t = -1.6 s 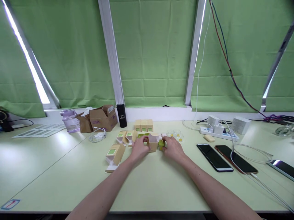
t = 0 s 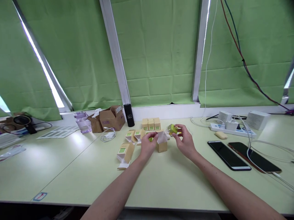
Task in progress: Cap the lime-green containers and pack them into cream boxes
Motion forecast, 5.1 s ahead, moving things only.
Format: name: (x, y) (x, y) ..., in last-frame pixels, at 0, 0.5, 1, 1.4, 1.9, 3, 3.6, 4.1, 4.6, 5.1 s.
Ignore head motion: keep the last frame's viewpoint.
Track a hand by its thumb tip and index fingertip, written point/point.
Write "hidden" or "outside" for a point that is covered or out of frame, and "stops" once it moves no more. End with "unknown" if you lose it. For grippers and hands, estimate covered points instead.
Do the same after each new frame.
cream cardboard box: (162, 144) (166, 148) stops
lime-green container with clear cap: (172, 130) (167, 132) (167, 133) (166, 137) (166, 140) (163, 144) (163, 146) stops
left hand: (158, 135)/(158, 134) (162, 139)/(162, 135) (160, 141)/(161, 134) (156, 144)/(160, 134) (156, 144)/(160, 134) (156, 144)/(160, 135) (156, 144)/(160, 135) (156, 143)/(160, 135) stops
right hand: (174, 133)/(175, 128) (171, 136)/(171, 129) (170, 137)/(170, 130) (170, 141)/(168, 133) (169, 143)/(167, 137) (168, 142)/(165, 144) (167, 143)/(165, 144) (167, 143)/(165, 144) (173, 138)/(170, 138) (174, 138)/(172, 137)

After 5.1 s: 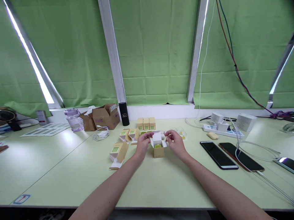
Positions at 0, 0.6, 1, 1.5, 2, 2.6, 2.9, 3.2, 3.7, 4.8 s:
left hand: (150, 142)/(154, 135) (154, 143)/(154, 135) (154, 143)/(153, 136) (154, 144)/(153, 136) (154, 144)/(153, 136) (155, 144)/(153, 136) (155, 143)/(153, 136) (155, 143)/(152, 136) (155, 143)/(152, 136) (154, 144)/(155, 141)
right hand: (168, 138)/(166, 137) (168, 140)/(166, 136) (167, 140)/(166, 135) (166, 140)/(165, 134) (163, 141)/(163, 134) (161, 142)/(162, 135) (161, 143)/(162, 135) (161, 143)/(162, 135) (161, 143)/(161, 135) (162, 144)/(160, 143)

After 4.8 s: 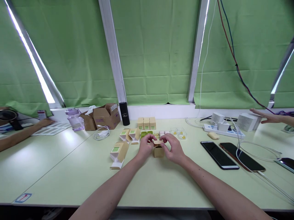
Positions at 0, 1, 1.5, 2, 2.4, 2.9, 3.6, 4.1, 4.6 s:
left hand: (155, 144)/(156, 141) (159, 142)/(159, 143) (159, 145)/(158, 146) (158, 147)/(158, 148) (157, 143)/(157, 143) (156, 144)/(159, 139) stops
right hand: (162, 143)/(161, 142) (163, 146)/(161, 145) (163, 147)/(162, 146) (164, 147)/(162, 148) (164, 147)/(163, 149) (164, 148)/(164, 149) (164, 149)/(164, 150) (164, 149)/(163, 150) (163, 148)/(161, 142)

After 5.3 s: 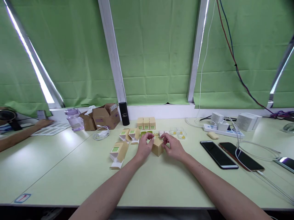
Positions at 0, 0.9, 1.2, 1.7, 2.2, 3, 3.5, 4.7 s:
cream cardboard box: (158, 147) (158, 147) (157, 146) (157, 145) (157, 146) (158, 147) (158, 146) (161, 124)
left hand: (153, 139)/(153, 138) (155, 138)/(156, 136) (153, 137)/(155, 137) (151, 136)/(153, 138) (150, 136)/(153, 138) (148, 135)/(151, 136) (160, 147)/(161, 138) (162, 124)/(164, 118)
right hand: (165, 146)/(162, 140) (161, 148)/(159, 140) (163, 147)/(159, 139) (166, 146)/(161, 139) (166, 144)/(161, 139) (166, 146)/(163, 143) (166, 151)/(164, 149) (164, 150)/(162, 148)

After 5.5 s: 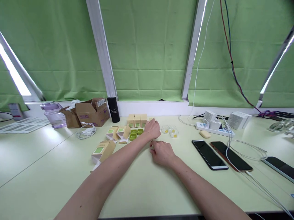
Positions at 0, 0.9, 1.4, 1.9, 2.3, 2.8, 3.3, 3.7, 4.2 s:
lime-green container base: (133, 137) (133, 137) (133, 137) (133, 137) (133, 138) (132, 138) (135, 141) (147, 143) (148, 139)
left hand: (159, 130)/(157, 125) (160, 123)/(156, 122) unknown
right hand: (153, 151)/(152, 148) (153, 151)/(152, 148) (153, 151)/(152, 148) (153, 151)/(152, 148) (153, 151)/(151, 149) (153, 151)/(151, 148) (153, 150)/(151, 146) (149, 148)/(147, 140) (151, 144)/(151, 132)

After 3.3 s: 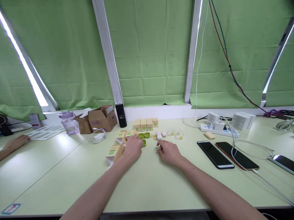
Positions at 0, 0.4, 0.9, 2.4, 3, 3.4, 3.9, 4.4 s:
lime-green container base: (143, 143) (155, 144) (156, 140) (153, 141) (152, 144) (152, 144) (154, 141) (155, 142)
left hand: (138, 146)/(141, 150) (149, 148)/(151, 153) (147, 142)/(151, 134) (149, 143)/(150, 139) (149, 140)/(151, 144) (149, 140)/(149, 147) (149, 143)/(151, 141) (148, 145)/(151, 139)
right hand: (160, 151)/(158, 147) (157, 149)/(155, 141) (159, 145)/(158, 134) (157, 147)/(156, 135) (157, 148)/(154, 137) (156, 149)/(154, 139) (157, 147)/(156, 138) (157, 147)/(157, 139)

